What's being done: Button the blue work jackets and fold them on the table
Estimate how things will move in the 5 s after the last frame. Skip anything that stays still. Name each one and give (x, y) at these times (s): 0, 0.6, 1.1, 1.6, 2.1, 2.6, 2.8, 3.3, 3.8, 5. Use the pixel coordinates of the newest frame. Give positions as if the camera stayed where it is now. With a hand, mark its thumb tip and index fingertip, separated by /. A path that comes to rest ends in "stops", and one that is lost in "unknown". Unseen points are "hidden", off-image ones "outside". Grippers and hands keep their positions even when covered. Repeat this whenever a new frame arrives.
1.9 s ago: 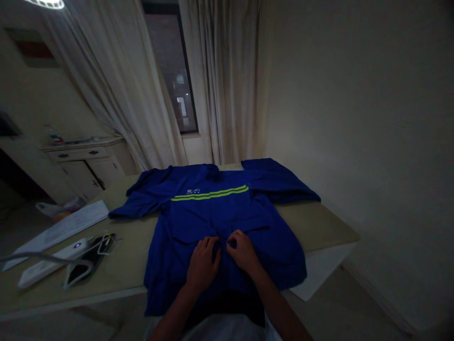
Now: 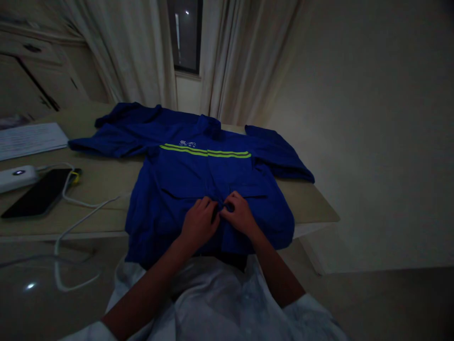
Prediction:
left hand: (216, 213)/(218, 208) (212, 207)/(217, 204) (214, 210)/(215, 208) (207, 200)/(206, 204) (209, 181)/(213, 180) (214, 182)/(215, 181) (214, 182)/(215, 182) (212, 179)/(218, 175) (213, 179)/(219, 179) (213, 179)/(215, 179)
right hand: (224, 210)/(224, 210) (220, 209)/(222, 212) (219, 206)/(218, 208) (223, 197)/(225, 193) (218, 183)/(218, 185) (219, 181)/(219, 183) stops

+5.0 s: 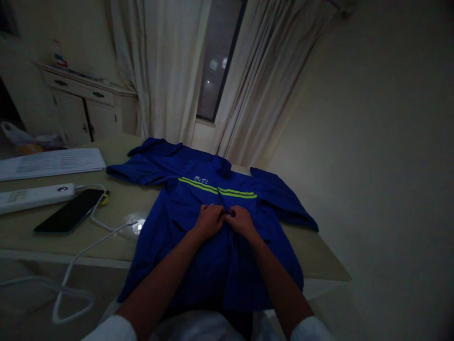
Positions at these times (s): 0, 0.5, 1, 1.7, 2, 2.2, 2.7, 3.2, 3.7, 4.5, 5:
left hand: (224, 215)/(225, 216) (222, 216)/(226, 219) (222, 217)/(223, 218) (219, 216)/(223, 217) (218, 217)/(223, 217) (219, 216)/(222, 217) (221, 216)/(222, 216) (223, 212)/(222, 217) (224, 210)/(222, 214) (218, 206)/(217, 206) (221, 208)/(221, 209)
right hand: (227, 216)/(229, 218) (227, 220)/(228, 223) (226, 219)/(228, 221) (226, 219)/(226, 221) (225, 219)/(226, 221) (224, 220)/(225, 219) (226, 218)/(227, 219) (226, 219)/(226, 220) (230, 217)/(231, 219) (226, 206)/(223, 207) (226, 209)/(224, 206)

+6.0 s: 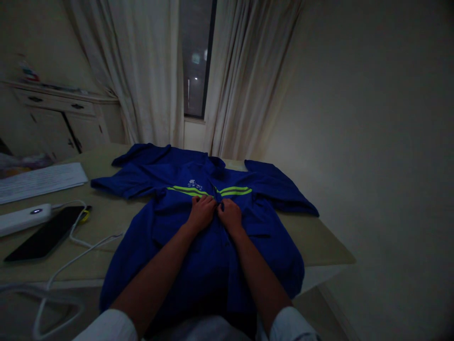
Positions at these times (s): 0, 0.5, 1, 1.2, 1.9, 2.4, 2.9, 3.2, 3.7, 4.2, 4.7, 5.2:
blue work jacket with reflective stripes: (215, 218) (215, 218) (214, 219) (214, 218) (211, 216) (213, 209) (206, 205) (207, 207) (205, 206) (211, 205) (211, 212) (213, 211)
left hand: (214, 206)/(216, 207) (213, 206)/(215, 208) (209, 207)/(216, 207) (210, 203)/(214, 206) (209, 204)/(210, 198) (214, 178)/(211, 180) (211, 164)/(207, 157) (207, 172)/(205, 171) (212, 177)/(214, 174) (215, 172)/(214, 160) (201, 207)/(203, 206) (214, 239)/(214, 237)
right hand: (220, 205)/(220, 205) (220, 208)/(219, 210) (218, 206)/(216, 207) (221, 203)/(219, 205) (215, 203)/(214, 199) (209, 200)/(213, 191) (194, 217)/(199, 205) (187, 224)/(189, 208) (185, 226)/(187, 214) (204, 223)/(210, 206) (221, 228)/(217, 214) (223, 234)/(223, 221)

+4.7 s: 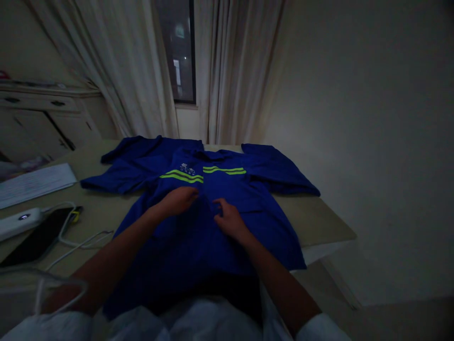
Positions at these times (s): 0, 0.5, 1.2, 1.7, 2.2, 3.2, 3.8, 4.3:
left hand: (196, 197)/(199, 196) (210, 229)/(210, 226) (209, 266)/(216, 248) (204, 251)/(214, 246) (209, 247)/(214, 247) (212, 243)/(213, 245) stops
right hand: (218, 217)/(213, 203) (220, 223)/(219, 210) (230, 253)/(224, 239) (237, 249)/(221, 235) (221, 241)/(220, 239) (230, 225)/(228, 214) (225, 250)/(221, 229) (218, 239)/(222, 240)

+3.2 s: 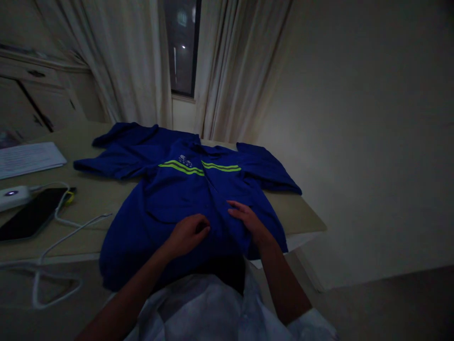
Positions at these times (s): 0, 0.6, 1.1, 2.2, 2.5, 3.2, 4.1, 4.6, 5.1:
left hand: (207, 228)/(208, 229) (208, 228)/(210, 228) (207, 230)/(211, 228) (208, 226)/(209, 226) (209, 227)/(209, 228) (207, 226)/(209, 226) (208, 219)/(204, 217) stops
right hand: (227, 211)/(223, 204) (219, 234)/(216, 216) (213, 225)/(216, 226) (213, 227)/(213, 230) (213, 226)/(213, 228) (214, 231)/(210, 231) (208, 223)/(209, 220) (209, 223)/(209, 220) (207, 227)/(206, 226)

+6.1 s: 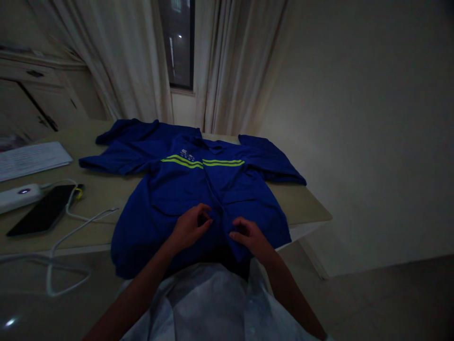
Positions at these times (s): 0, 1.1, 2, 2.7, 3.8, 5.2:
right hand: (229, 234)/(231, 227) (218, 215)/(216, 212) (217, 215)/(214, 217) (218, 219)/(215, 218) (216, 216)/(216, 218) (213, 218)/(215, 215)

